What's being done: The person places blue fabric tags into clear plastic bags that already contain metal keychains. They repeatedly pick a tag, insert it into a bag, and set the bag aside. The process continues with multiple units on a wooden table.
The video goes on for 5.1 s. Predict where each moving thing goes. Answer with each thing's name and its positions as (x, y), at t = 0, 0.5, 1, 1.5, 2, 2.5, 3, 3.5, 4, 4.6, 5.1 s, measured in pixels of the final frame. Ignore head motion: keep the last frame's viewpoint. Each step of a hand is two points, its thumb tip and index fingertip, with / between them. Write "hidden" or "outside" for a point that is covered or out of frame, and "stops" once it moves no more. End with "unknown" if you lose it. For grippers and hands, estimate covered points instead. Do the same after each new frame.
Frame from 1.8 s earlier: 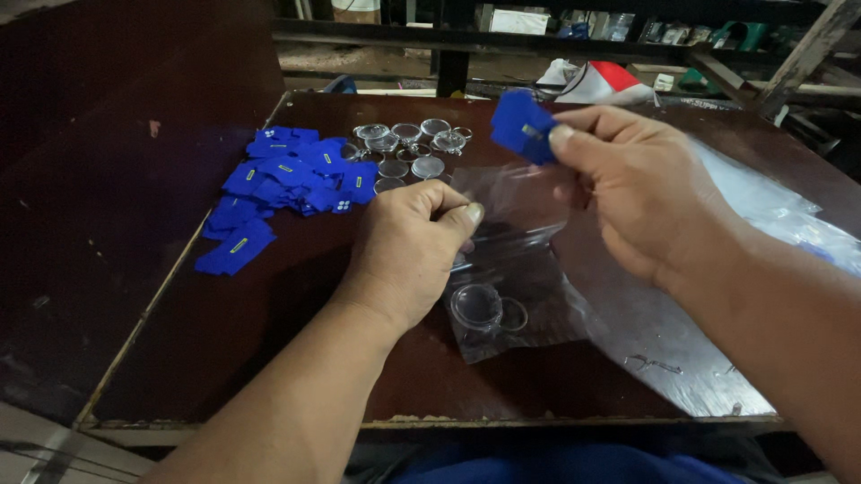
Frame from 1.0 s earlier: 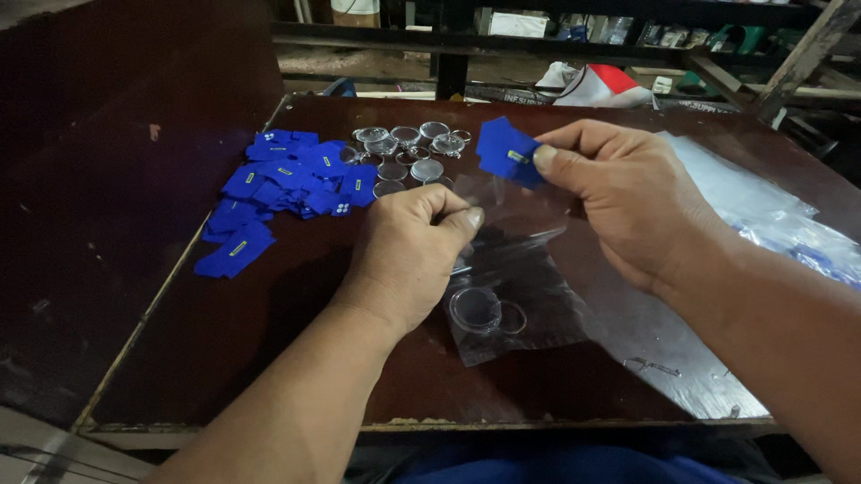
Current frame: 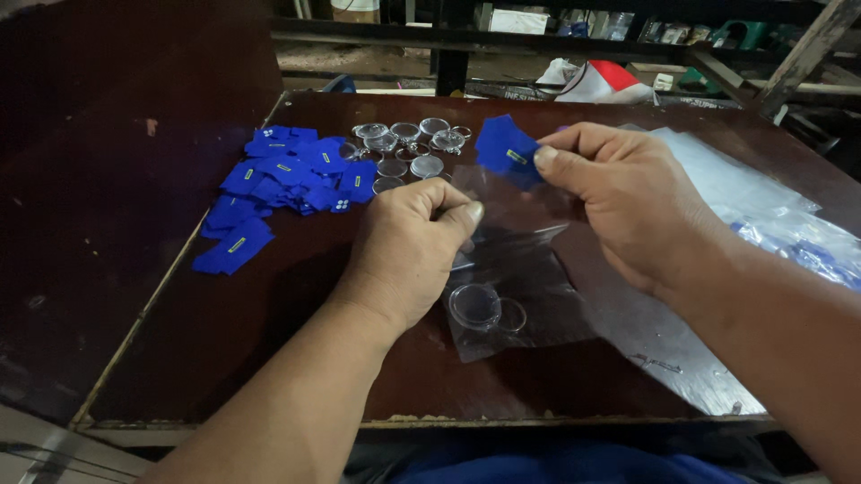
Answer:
blue fabric tag: (510, 152) (510, 161) (499, 218) (488, 218) (525, 218) (552, 194) (557, 196) (566, 192) (562, 194) (557, 198) (561, 88)
clear plastic bag with keychain: (513, 263) (514, 263) (518, 263) (494, 263) (495, 258) (498, 261) stops
right hand: (533, 157)/(525, 160) (537, 161)/(528, 173) (604, 129)/(562, 159) (512, 219)/(488, 208) (536, 224)/(523, 219) (572, 210)/(572, 203) (580, 209)/(565, 198) (581, 211)/(577, 211) (588, 202)/(578, 196) (587, 201)/(577, 201) (588, 106)/(597, 103)

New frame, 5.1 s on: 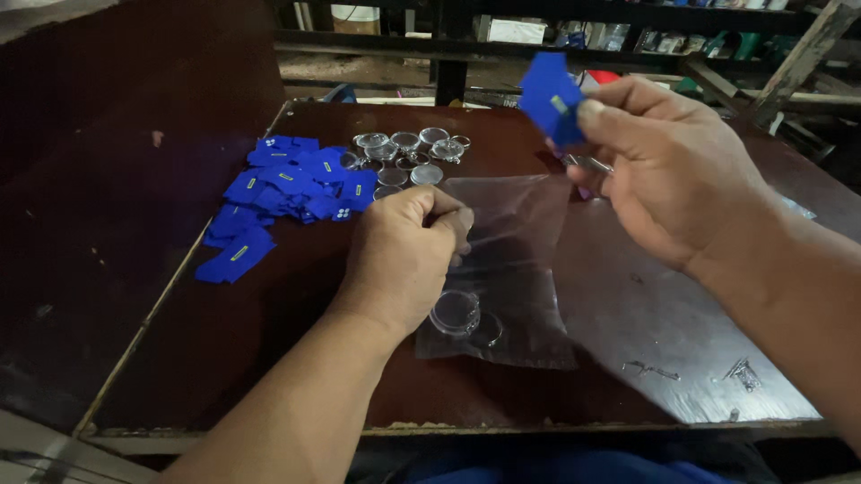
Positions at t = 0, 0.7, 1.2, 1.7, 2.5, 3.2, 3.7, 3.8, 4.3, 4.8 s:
blue fabric tag: (554, 101) (510, 166) (519, 191) (572, 325) (436, 386) (415, 411) (415, 411) (415, 411) (450, 390) (534, 355)
clear plastic bag with keychain: (498, 272) (494, 274) (496, 272) (494, 267) (497, 266) (494, 262) (499, 255) stops
right hand: (582, 118)/(590, 115) (530, 175)/(523, 161) (542, 149)/(529, 125) (588, 196)/(568, 190) (576, 229)/(566, 240) (486, 366)/(468, 350) (503, 348)/(480, 332) (495, 377)/(451, 349) (515, 383)/(486, 353) (558, 361)/(558, 349)

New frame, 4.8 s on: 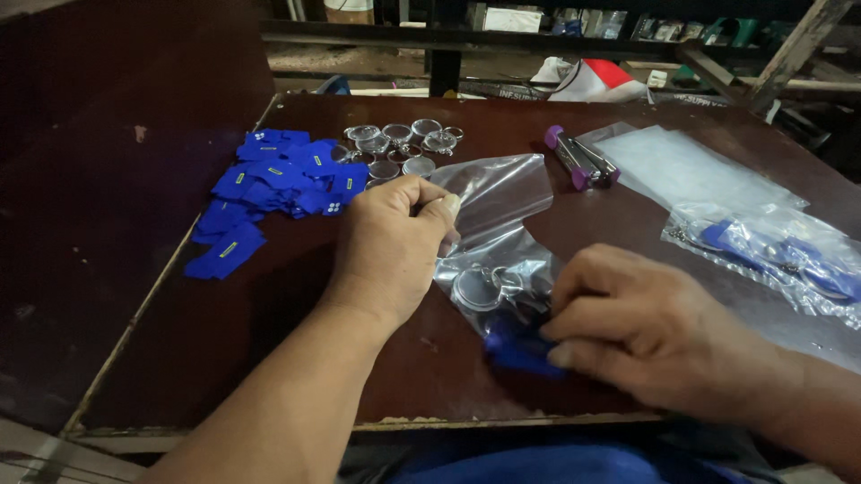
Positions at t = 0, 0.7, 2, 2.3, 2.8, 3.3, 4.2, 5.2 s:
blue fabric tag: (525, 348) (551, 272) (569, 260) (589, 233) (563, 109) (508, 182) (507, 117) (501, 280)
clear plastic bag with keychain: (494, 247) (485, 239) (481, 225) (479, 234) (484, 238) (485, 243) (493, 238) (482, 236)
left hand: (452, 200)/(452, 230) (446, 195)/(446, 217) (436, 186)/(440, 215) (441, 193)/(445, 215) (446, 197)/(451, 217) (436, 183)/(457, 218) (443, 181)/(453, 211) (439, 177)/(452, 209)
right hand: (548, 353)/(548, 342) (587, 261)/(594, 267) (590, 253)/(603, 263) (612, 245)/(600, 231) (587, 116)/(591, 121) (526, 181)/(527, 186) (531, 117)/(521, 129) (518, 289)/(531, 279)

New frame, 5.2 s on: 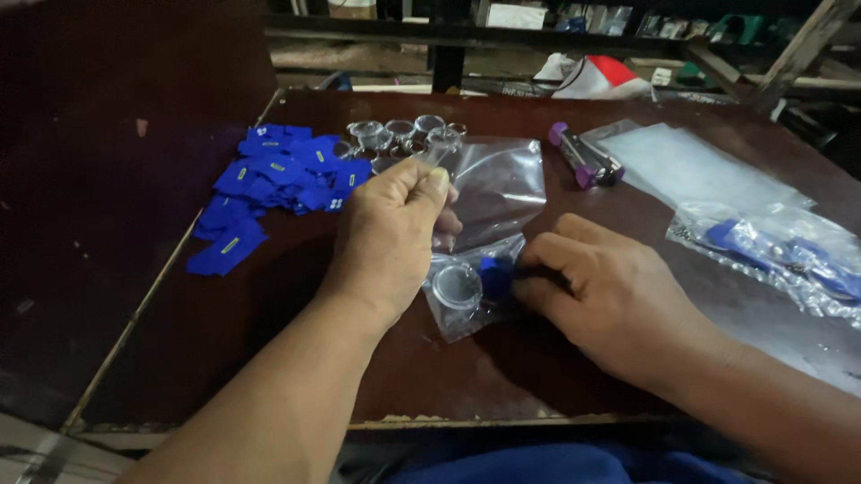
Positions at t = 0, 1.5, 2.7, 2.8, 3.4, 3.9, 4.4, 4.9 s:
blue fabric tag: (503, 278) (530, 266) (516, 210) (515, 216) (519, 230) (554, 199) (562, 190) (569, 153)
clear plastic bag with keychain: (484, 234) (471, 234) (480, 257) (479, 261) (489, 264) stops
left hand: (443, 175)/(455, 206) (427, 189)/(438, 180) (443, 229)/(461, 211) (446, 227)/(462, 213) (440, 189)/(449, 200) (438, 198)/(444, 199) (440, 189)/(443, 207) (442, 192)/(444, 210)
right hand: (520, 288)/(533, 277) (532, 279)/(543, 257) (511, 231)/(511, 214) (508, 232)/(497, 217) (517, 245)/(505, 227) (547, 213)/(544, 199) (568, 205)/(572, 183) (588, 165)/(591, 158)

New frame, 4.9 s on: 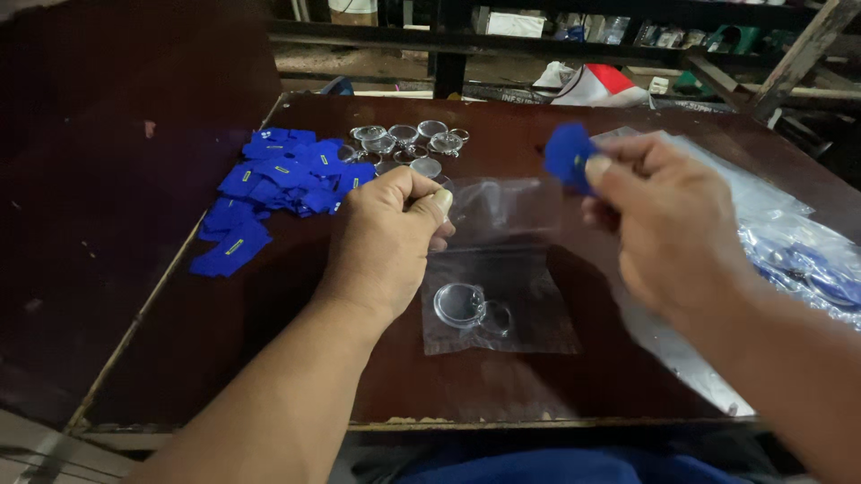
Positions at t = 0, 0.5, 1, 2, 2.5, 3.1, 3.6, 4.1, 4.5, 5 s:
blue fabric tag: (573, 157) (549, 105) (529, 125) (530, 127) (511, 159) (479, 243) (478, 233) (527, 226) (541, 215) (555, 128)
right hand: (592, 170)/(594, 162) (577, 95)/(588, 97) (555, 105)/(559, 120) (558, 110)/(566, 119) (538, 143)/(538, 150) (583, 114)/(546, 146) (508, 232)/(492, 237) (536, 227)/(550, 235) (566, 216)/(565, 218) (572, 130)/(555, 117)

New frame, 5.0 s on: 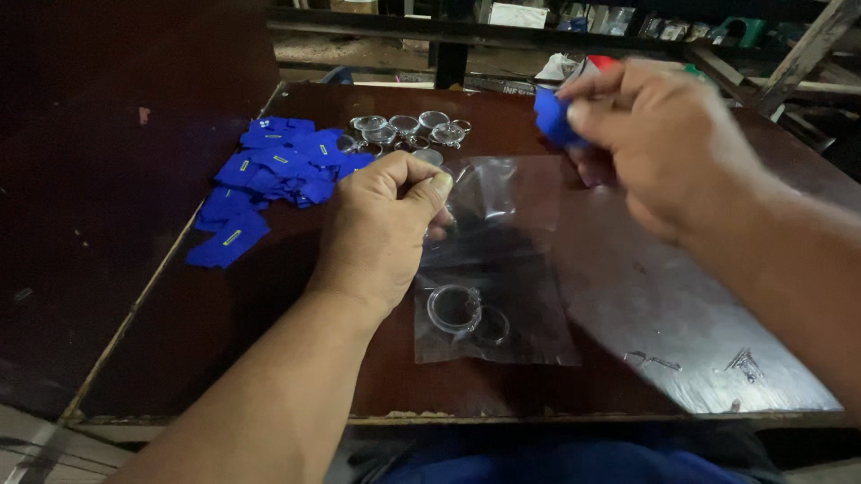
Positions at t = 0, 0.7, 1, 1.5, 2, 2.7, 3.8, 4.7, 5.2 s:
blue fabric tag: (560, 118) (545, 82) (518, 116) (516, 121) (535, 298) (526, 293) (471, 296) (482, 300) (484, 301)
right hand: (577, 121)/(559, 107) (554, 98)/(566, 88) (532, 116)/(544, 122) (538, 115)/(556, 138) (567, 99)/(535, 133) (531, 269)/(527, 247) (543, 274)/(550, 272) (544, 264)/(547, 271) (557, 256)/(543, 250)

